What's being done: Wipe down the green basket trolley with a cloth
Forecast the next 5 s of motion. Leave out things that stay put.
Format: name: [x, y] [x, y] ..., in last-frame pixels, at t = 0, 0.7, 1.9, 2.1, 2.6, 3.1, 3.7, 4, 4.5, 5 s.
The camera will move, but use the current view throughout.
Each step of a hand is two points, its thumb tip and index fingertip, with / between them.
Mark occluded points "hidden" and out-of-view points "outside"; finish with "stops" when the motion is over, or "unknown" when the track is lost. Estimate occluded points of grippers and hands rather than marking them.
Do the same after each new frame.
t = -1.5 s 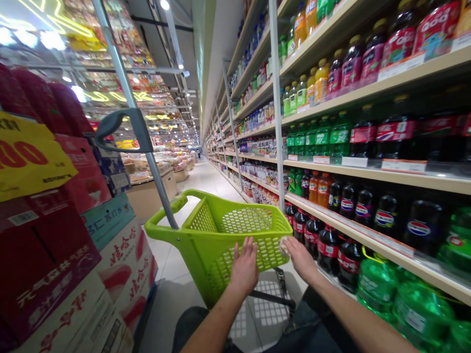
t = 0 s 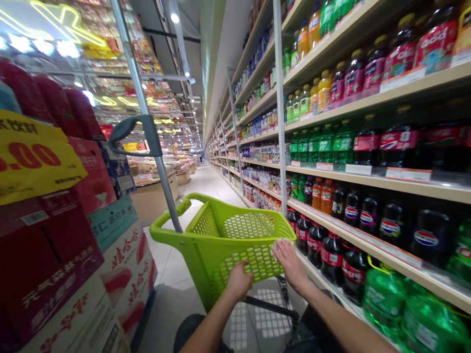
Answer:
small white cloth: [275, 250] [277, 235] [276, 233] [243, 240] [234, 240] [224, 240] [193, 241] [207, 236] [222, 237] [220, 235]
left hand: [249, 272]/[248, 260] [216, 256]/[214, 236] unknown
right hand: [281, 253]/[269, 245] [283, 240]/[274, 232] [285, 241]/[273, 231] [251, 246]/[240, 236] [244, 248]/[233, 237] [235, 249]/[223, 236] [199, 248]/[189, 240] [216, 243]/[204, 233] [230, 244]/[220, 233] [231, 242]/[220, 230]

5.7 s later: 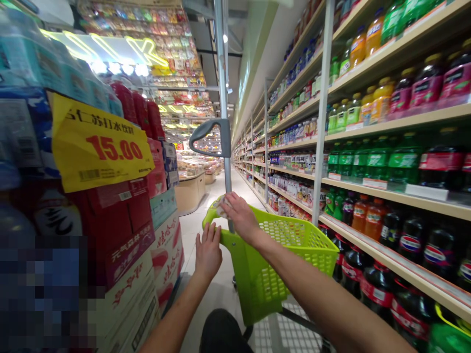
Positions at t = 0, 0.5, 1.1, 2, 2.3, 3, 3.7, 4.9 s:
small white cloth: [220, 205] [221, 182] [227, 211] [225, 193] [227, 204] [226, 198] [227, 215] [280, 247]
right hand: [228, 216]/[219, 209] [230, 194]/[216, 189] [236, 218]/[224, 212] [234, 202]/[224, 195] [236, 211]/[223, 206] [235, 207]/[224, 200] [236, 220]/[225, 213] [284, 254]/[275, 247]

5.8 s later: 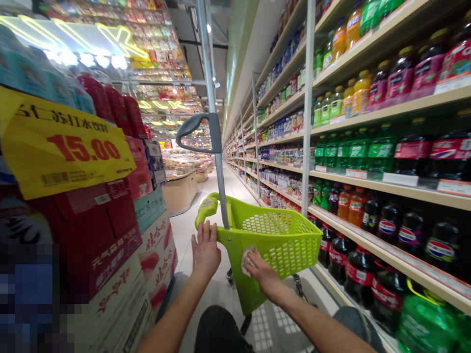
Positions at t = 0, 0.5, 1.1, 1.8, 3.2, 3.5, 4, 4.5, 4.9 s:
small white cloth: [248, 261] [243, 272] [248, 239] [267, 228] [269, 225] [260, 218] [263, 226] [256, 226] [260, 222]
left hand: [212, 247]/[214, 224] [220, 245]/[225, 224] [229, 234]/[231, 220] [260, 239]/[255, 230] [253, 242]/[255, 220] [261, 220]/[260, 208] [252, 225]/[256, 219] [251, 231]/[255, 219] [260, 232]/[263, 215]
right hand: [252, 269]/[242, 264] [244, 277]/[237, 273] [256, 250]/[246, 238] [273, 237]/[261, 223] [280, 231]/[266, 217] [268, 226]/[263, 208] [286, 240]/[282, 213] [288, 241]/[281, 216] [287, 242]/[279, 219]

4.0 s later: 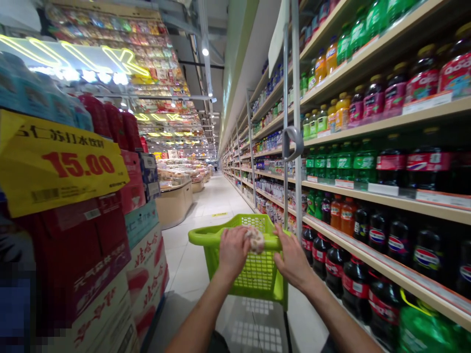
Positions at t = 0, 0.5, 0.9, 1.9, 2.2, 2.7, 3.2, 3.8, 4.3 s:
small white cloth: [255, 238] [248, 239] [252, 234] [255, 233] [244, 230] [250, 232] [237, 232] [215, 227] [245, 229]
left hand: [245, 238]/[248, 232] [244, 244]/[247, 232] [252, 245]/[255, 228] [251, 241]/[257, 231] [237, 239]/[245, 228] [243, 240]/[251, 230] [230, 241]/[238, 229] [215, 232]/[220, 224] [241, 235]/[247, 228]
right hand: [278, 253]/[273, 225] [280, 254]/[273, 228] [279, 255]/[270, 231] [274, 244]/[270, 238] [275, 244]/[270, 239] [281, 243]/[276, 240] stops

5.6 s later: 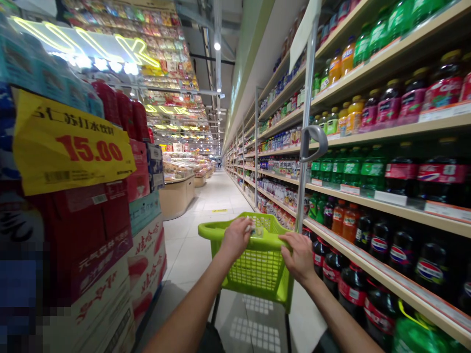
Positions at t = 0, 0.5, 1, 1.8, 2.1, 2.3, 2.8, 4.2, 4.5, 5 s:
small white cloth: [249, 226] [259, 227] [259, 225] [226, 222] [239, 226] [225, 225] [232, 225] [242, 227] [266, 230] [273, 229]
left hand: [249, 230]/[255, 226] [259, 233]/[265, 229] [258, 229]/[262, 225] [226, 225]/[230, 221] [237, 228]/[242, 224] [225, 228]/[228, 223] [230, 229]/[235, 223] [237, 251]/[236, 231] [241, 252]/[237, 230] [243, 251]/[241, 230]
right hand: [283, 245]/[279, 240] [285, 244]/[280, 240] [287, 240]/[281, 237] [290, 240]/[283, 238] [291, 239]/[285, 238] [293, 240]/[287, 238] [294, 240]/[287, 239] [235, 240]/[233, 233] [269, 242]/[262, 235] [277, 242]/[269, 232]

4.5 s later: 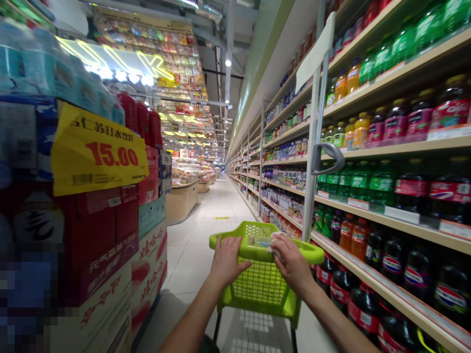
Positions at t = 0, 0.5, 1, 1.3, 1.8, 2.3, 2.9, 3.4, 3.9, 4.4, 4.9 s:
small white cloth: [274, 241] [281, 241] [285, 244] [286, 243] [294, 248] [300, 248] [298, 247] [292, 247] [287, 244] [286, 242] [316, 240]
right hand: [277, 254]/[270, 247] [286, 254]/[277, 243] [289, 255]/[281, 248] [291, 256]/[285, 251] [296, 252]/[291, 245] [300, 255]/[296, 250] [294, 250]/[291, 246] [290, 250]/[287, 245] [285, 247]/[282, 241] [283, 243]/[280, 239] [313, 243]/[309, 240]

